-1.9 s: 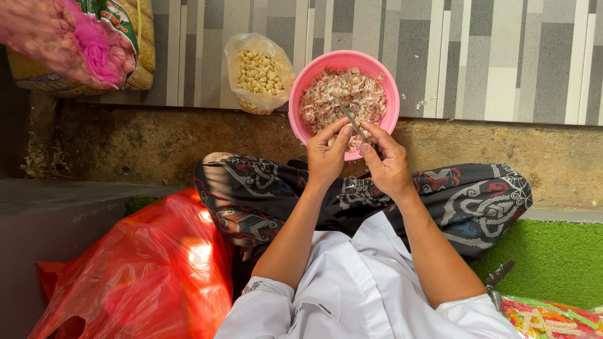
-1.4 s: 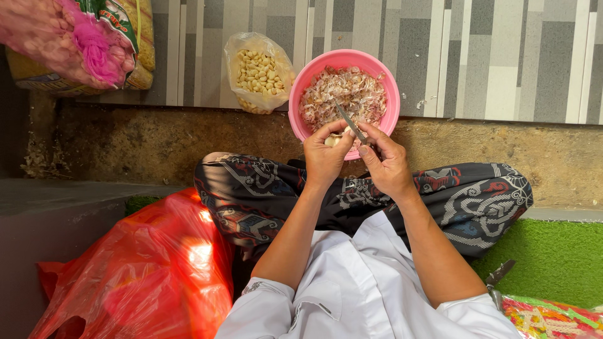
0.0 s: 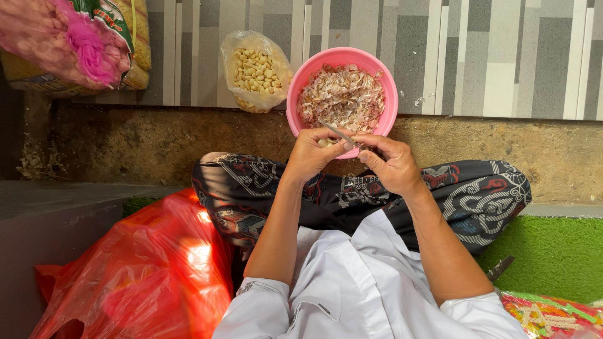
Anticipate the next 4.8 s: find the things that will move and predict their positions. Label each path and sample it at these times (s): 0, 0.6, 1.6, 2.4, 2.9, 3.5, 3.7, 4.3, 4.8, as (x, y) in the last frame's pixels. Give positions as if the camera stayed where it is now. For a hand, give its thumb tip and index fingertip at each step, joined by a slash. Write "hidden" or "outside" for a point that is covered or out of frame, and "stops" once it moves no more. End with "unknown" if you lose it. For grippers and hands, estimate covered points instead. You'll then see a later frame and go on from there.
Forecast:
small paring knife: (351, 140) (382, 110) (356, 128) (358, 130) (356, 124) (355, 123) (359, 122) (376, 112) (376, 108)
small bunch of pale garlic cloves: (332, 143) (334, 138) (337, 127) (340, 131) (338, 130) (339, 128) (339, 126) (324, 116) (313, 107)
left hand: (349, 144)/(350, 138) (347, 143)/(347, 123) (347, 125)/(348, 109) (353, 133)/(349, 114) (348, 130)/(347, 110) (349, 128)/(349, 117) (348, 126)/(348, 114) (298, 99)/(301, 102) (313, 112)/(312, 91)
right hand: (361, 155)/(356, 139) (384, 126)/(380, 106) (358, 143)/(355, 126) (358, 141)/(356, 118) (361, 138)/(355, 120) (359, 137)/(354, 119) (360, 133)/(357, 115) (378, 128)/(377, 109) (378, 121)/(380, 116)

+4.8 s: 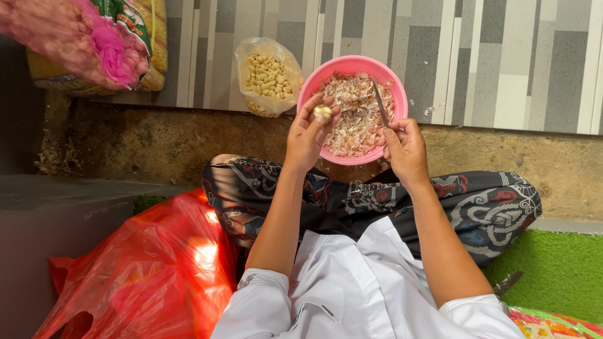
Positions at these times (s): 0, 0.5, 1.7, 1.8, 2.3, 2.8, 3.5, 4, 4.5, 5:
small paring knife: (384, 116) (361, 137) (365, 136) (364, 135) (392, 121) (407, 121) (397, 141) (380, 138) (375, 130) (375, 135)
small bunch of pale garlic cloves: (322, 113) (349, 134) (346, 140) (346, 140) hidden hidden hidden hidden hidden hidden
left hand: (322, 117)/(321, 97) (358, 140)/(356, 117) (359, 136)/(358, 124) (358, 136)/(357, 127) (332, 123)/(334, 114) (345, 131)/(346, 127) (333, 132)/(335, 129) (352, 126)/(348, 128) (368, 130)/(367, 117) (365, 129)/(366, 117)
right hand: (386, 129)/(388, 123) (366, 149)/(360, 128) (370, 150)/(363, 129) (371, 150)/(363, 131) (396, 138)/(387, 126) (410, 134)/(402, 124) (399, 153)/(392, 143) (386, 150)/(379, 140) (381, 142)/(374, 129) (374, 146)/(375, 125)

